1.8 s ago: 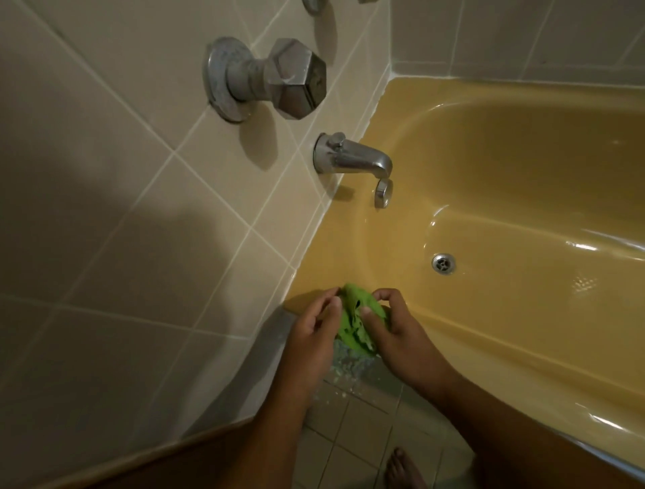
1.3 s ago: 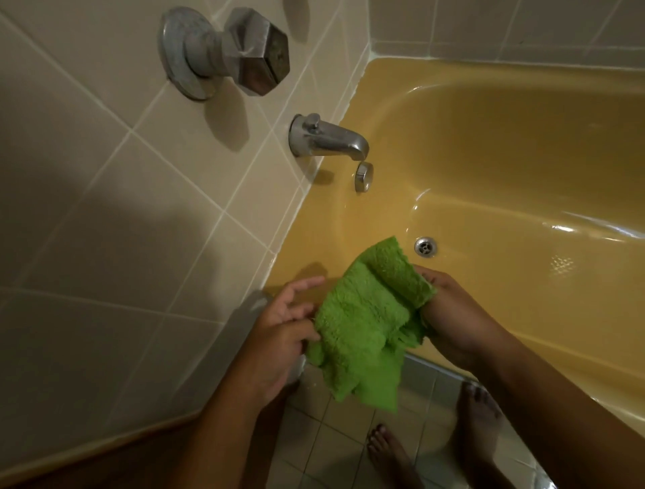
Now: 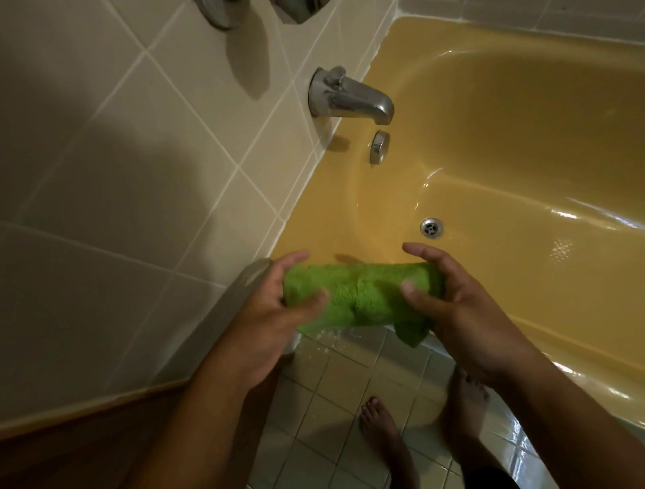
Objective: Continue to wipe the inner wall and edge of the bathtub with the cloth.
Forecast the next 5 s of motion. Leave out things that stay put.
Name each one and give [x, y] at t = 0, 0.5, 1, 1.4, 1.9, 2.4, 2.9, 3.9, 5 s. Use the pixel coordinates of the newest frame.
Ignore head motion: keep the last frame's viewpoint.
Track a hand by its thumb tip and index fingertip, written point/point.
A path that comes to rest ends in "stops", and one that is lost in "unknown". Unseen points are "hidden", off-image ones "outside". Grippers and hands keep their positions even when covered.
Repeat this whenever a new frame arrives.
green cloth: [363, 296] [361, 329] [351, 325] [385, 316] [363, 321] [353, 274] [347, 263] [480, 323] outside
left hand: [330, 290]/[313, 256] [327, 305]/[313, 309] [283, 247]/[285, 252] [385, 337]/[356, 285] [350, 286]/[340, 270] [374, 265]/[359, 236] [375, 253]/[354, 228] [520, 336]/[497, 304] outside
right hand: [401, 287]/[402, 248] [395, 315]/[402, 328] [364, 320]/[360, 317] [392, 331]/[398, 268] [375, 302]/[380, 300] [426, 309]/[431, 285] [427, 306]/[432, 286] [560, 374]/[560, 343] outside

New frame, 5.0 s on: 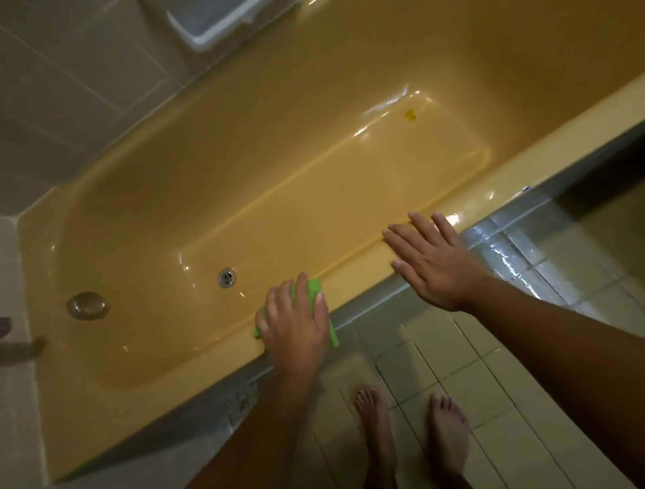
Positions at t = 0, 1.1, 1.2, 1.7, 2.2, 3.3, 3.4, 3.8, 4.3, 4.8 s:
green cloth: [300, 307] [445, 215] [431, 227] [543, 147] outside outside outside outside hidden hidden
left hand: [314, 297]/[297, 281] [472, 221]/[461, 191] [457, 233]/[444, 206] [581, 144]/[556, 122] outside outside outside outside unknown
right hand: [399, 260]/[392, 232] [498, 191]/[489, 167] [504, 188]/[495, 163] [587, 139]/[577, 114] outside outside outside unknown

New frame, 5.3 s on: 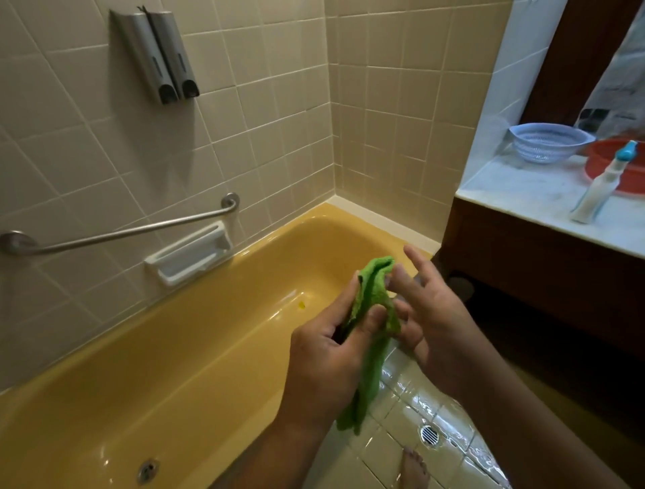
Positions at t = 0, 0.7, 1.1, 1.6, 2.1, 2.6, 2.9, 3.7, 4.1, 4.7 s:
green cloth: [371, 333] [348, 355] [367, 359] [351, 357] [355, 352] [350, 355] [331, 373] outside outside outside
left hand: [379, 313]/[363, 274] [291, 284]/[308, 295] [338, 361]/[335, 321] [291, 340]/[290, 329] [348, 342]/[321, 308] [350, 352]/[315, 304] [333, 371]/[288, 334] outside outside outside
right hand: [383, 274]/[402, 238] [397, 317]/[399, 289] [396, 341]/[395, 292] [387, 325]/[387, 329] [378, 388]/[377, 378] [362, 319]/[366, 335] [336, 337]/[339, 356] outside outside outside

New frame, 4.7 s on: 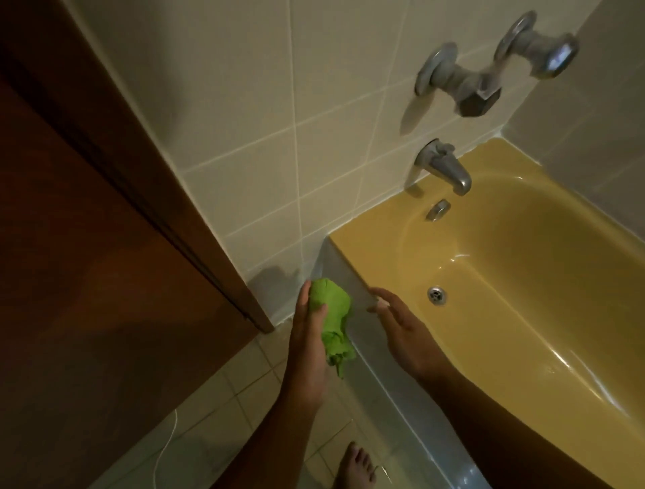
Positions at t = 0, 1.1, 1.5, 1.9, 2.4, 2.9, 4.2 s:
green cloth: [334, 321] [339, 270] [332, 294] [339, 295] [348, 295] [353, 301] [362, 311]
left hand: [324, 303]/[309, 278] [337, 273]/[322, 254] [331, 289]/[317, 279] unknown
right hand: [377, 304]/[369, 291] [360, 284]/[359, 260] [358, 284]/[357, 260] [357, 284]/[355, 259] [366, 299]/[367, 271] [371, 307]/[370, 277] [376, 310]/[376, 282]

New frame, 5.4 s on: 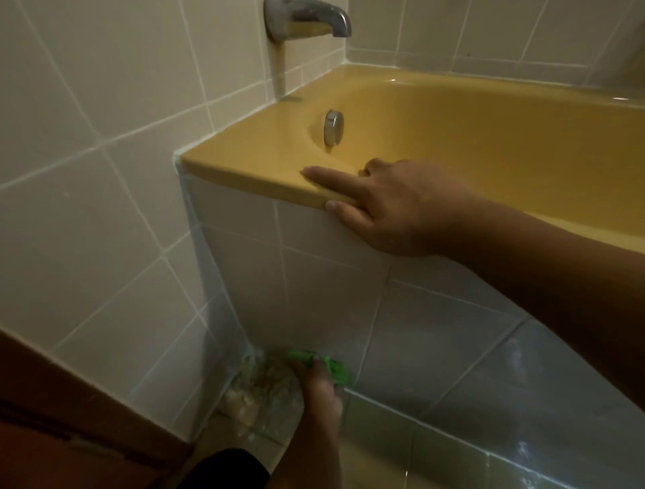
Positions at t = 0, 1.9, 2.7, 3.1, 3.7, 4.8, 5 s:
green cloth: [319, 366] [363, 351] [417, 268] [421, 338] [456, 278] [418, 255] [416, 264]
left hand: [322, 362]/[295, 359] [372, 348]/[323, 338] [430, 286]/[377, 223] [402, 314]/[380, 274] [419, 257]/[436, 236] [451, 199]/[489, 190] [474, 203]/[519, 188]
right hand: [327, 198]/[302, 156] [377, 206]/[345, 169] [416, 238]/[377, 197] [421, 301]/[439, 265] [476, 313]/[516, 274] [399, 253]/[466, 265] [391, 264]/[466, 272]

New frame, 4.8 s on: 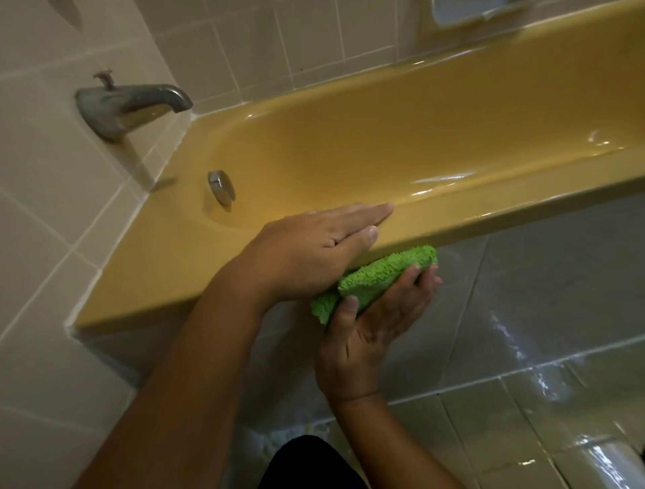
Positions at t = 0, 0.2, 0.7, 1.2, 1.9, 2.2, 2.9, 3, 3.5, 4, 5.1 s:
green cloth: [374, 281] [376, 290] [393, 375] [403, 357] [424, 326] [424, 372] [470, 309] [482, 269] [489, 311] [445, 376] [552, 280]
left hand: [376, 226]/[397, 199] [396, 220]/[420, 190] [396, 225]/[420, 194] [401, 226]/[427, 195] [416, 222]/[432, 192] [416, 222]/[433, 192] [452, 212]/[467, 185] [453, 203]/[473, 182] [493, 193]/[510, 173] [487, 191]/[502, 172] [534, 188]/[544, 163]
right hand: [359, 292]/[414, 266] [356, 303]/[419, 275] [388, 379]/[424, 377] [391, 354]/[423, 346] [424, 331]/[458, 315] [440, 375]/[452, 372] [474, 314]/[513, 305] [466, 271]/[519, 252] [485, 319]/[526, 304] [456, 378]/[473, 380] [539, 284]/[598, 270]

